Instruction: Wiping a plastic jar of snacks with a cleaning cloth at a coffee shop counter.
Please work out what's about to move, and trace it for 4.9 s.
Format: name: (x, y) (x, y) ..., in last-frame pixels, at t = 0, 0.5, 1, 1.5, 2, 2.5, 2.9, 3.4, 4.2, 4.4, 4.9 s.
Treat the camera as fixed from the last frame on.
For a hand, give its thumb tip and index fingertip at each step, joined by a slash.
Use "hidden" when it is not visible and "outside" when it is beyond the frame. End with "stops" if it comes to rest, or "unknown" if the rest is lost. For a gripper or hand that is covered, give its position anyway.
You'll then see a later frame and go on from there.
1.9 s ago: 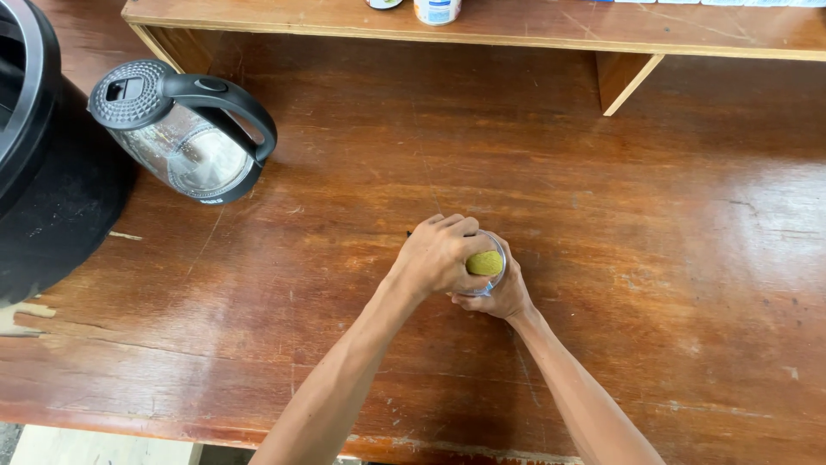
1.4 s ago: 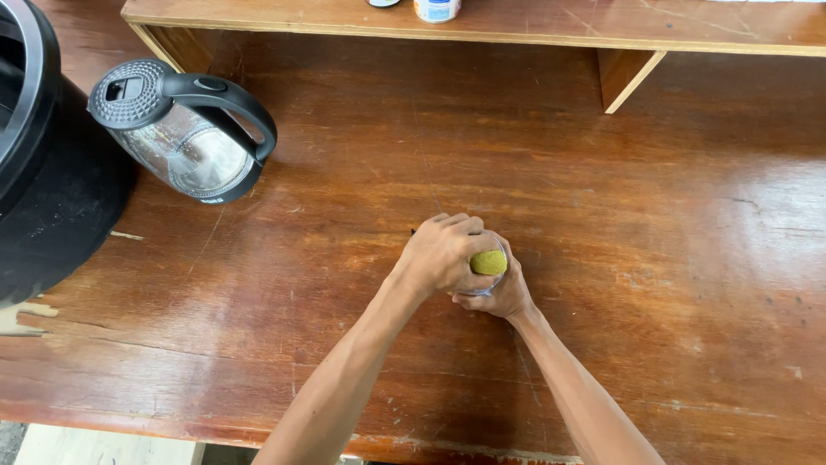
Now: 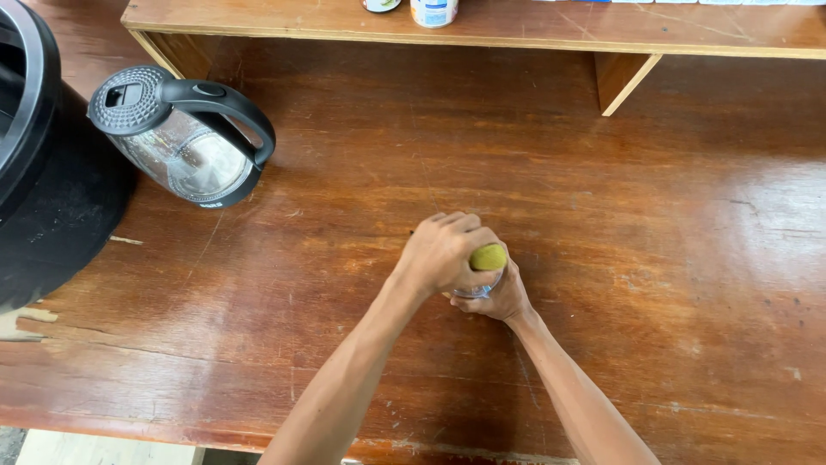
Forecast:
clear plastic jar of cookies: (474, 270) (474, 268) (471, 267) (472, 268) (479, 278) (470, 267) (472, 271) (473, 262) (472, 259) (480, 248) (479, 244)
yellow and gray cleaning cloth: (483, 257) (492, 231) (456, 227) (472, 224) (519, 243) (458, 217) (478, 222) (436, 225) (430, 216) (451, 222) (472, 215)
left hand: (497, 276)/(490, 245) (507, 244)/(491, 220) (470, 237)/(450, 220) (483, 235)/(463, 217) (527, 259)/(515, 231) (472, 228)/(451, 210) (488, 233)/(473, 211) (443, 211)/(440, 212) (442, 208)/(427, 196) (471, 224)/(453, 201) (492, 223)/(475, 193)
right hand: (451, 301)/(482, 243) (442, 304)/(471, 253) (447, 303)/(477, 237) (450, 305)/(483, 238) (450, 300)/(477, 252) (447, 306)/(484, 234) (444, 305)/(481, 238) (456, 300)/(494, 228) (491, 240)/(480, 214) (498, 221)/(489, 201) (488, 223)/(478, 207)

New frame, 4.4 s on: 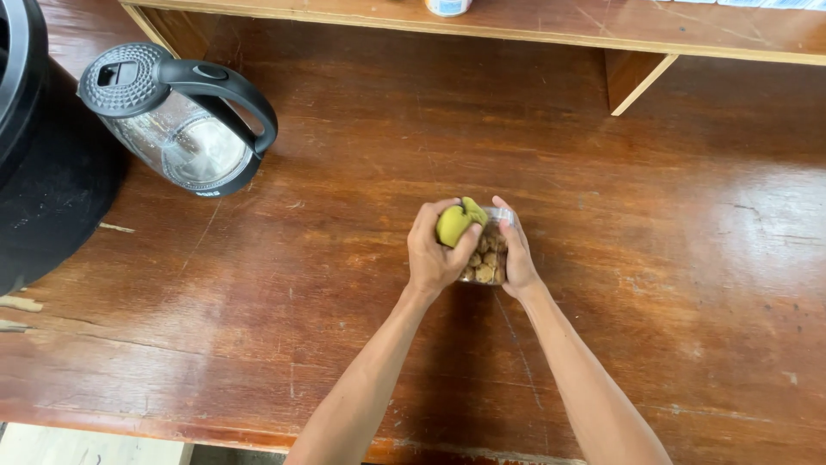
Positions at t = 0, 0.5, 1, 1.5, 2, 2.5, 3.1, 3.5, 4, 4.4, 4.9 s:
yellow and gray cleaning cloth: (458, 222) (479, 216) (495, 239) (495, 246) (466, 213) (497, 251) (486, 245) (472, 229) (476, 241) (463, 222) (457, 223)
left hand: (478, 225)/(460, 201) (500, 225)/(484, 194) (513, 256)/(510, 219) (518, 266)/(508, 231) (480, 217)/(461, 193) (518, 270)/(511, 234) (502, 254)/(492, 225) (489, 237)/(473, 207) (495, 251)/(483, 221) (478, 228)/(461, 203) (470, 227)/(453, 201)
right hand: (503, 222)/(494, 200) (493, 223)/(482, 206) (498, 224)/(481, 215) (503, 222)/(486, 217) (500, 227)/(483, 217) (506, 222)/(482, 221) (506, 224)/(476, 226) (507, 228)/(476, 234) (510, 220)/(469, 226) (515, 219)/(476, 214) (504, 220)/(483, 205)

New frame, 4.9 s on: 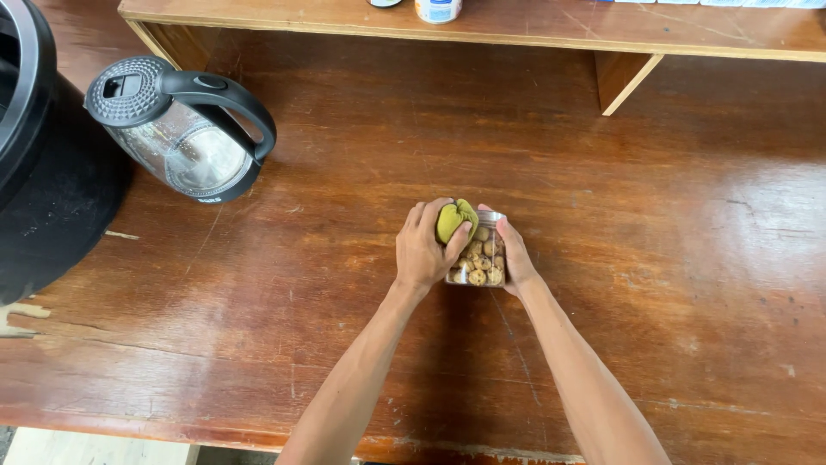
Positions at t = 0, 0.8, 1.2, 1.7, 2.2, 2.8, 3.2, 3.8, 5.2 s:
clear plastic jar of cookies: (478, 249) (482, 249) (484, 252) (478, 252) (483, 227) (483, 228) (484, 239) (489, 233) (489, 233)
yellow and gray cleaning cloth: (454, 222) (460, 220) (472, 235) (439, 223) (439, 214) (437, 213) (477, 215) (484, 212) (507, 190)
left hand: (467, 226)/(450, 201) (475, 225)/(457, 200) (489, 243)/(476, 214) (447, 213)/(434, 207) (447, 203)/(434, 195) (450, 210)/(431, 191) (486, 233)/(477, 197) (475, 241)/(477, 183) (492, 216)/(495, 161)
right hand: (501, 219)/(480, 206) (512, 217)/(473, 216) (511, 218)/(481, 210) (495, 231)/(483, 207) (468, 243)/(504, 186) (476, 245)/(495, 196) (483, 226)/(489, 187) (489, 240)/(497, 180) (507, 212)/(514, 163)

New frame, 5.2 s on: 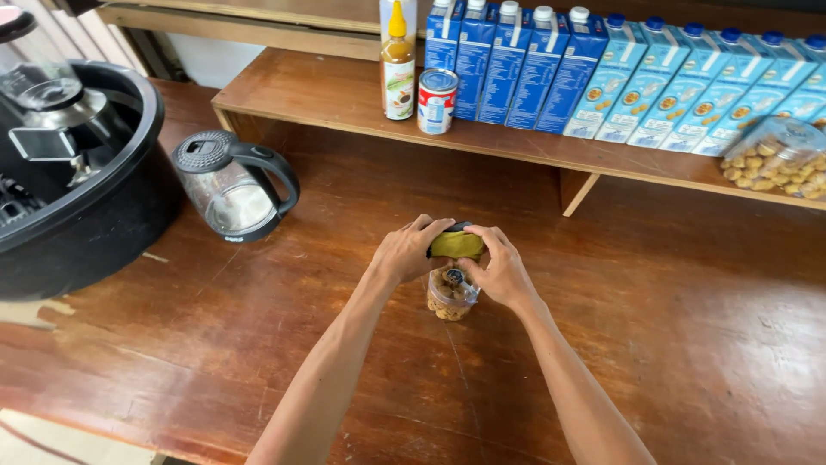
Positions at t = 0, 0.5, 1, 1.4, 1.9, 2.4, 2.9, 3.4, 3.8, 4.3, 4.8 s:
yellow and gray cleaning cloth: (454, 242) (372, 241) (255, 257) (235, 275) (250, 305) (257, 319) (260, 316) (255, 322) stops
left hand: (447, 264)/(452, 225) (370, 263)/(369, 223) (261, 279)/(253, 239) (243, 295)/(227, 253) (258, 324)/(248, 297) (251, 316)/(251, 302) (255, 315)/(249, 294) (244, 291)/(231, 258) (235, 269)/(225, 227) (288, 252)/(287, 206) (401, 248)/(408, 206)
right hand: (459, 263)/(465, 227) (386, 260)/(384, 225) (278, 276)/(268, 240) (255, 293)/(247, 259) (264, 322)/(258, 291) (280, 334)/(274, 301) (275, 334)/(272, 296) (257, 301)/(259, 262) (259, 269)/(260, 229) (310, 248)/(317, 208) (422, 249)/(435, 211)

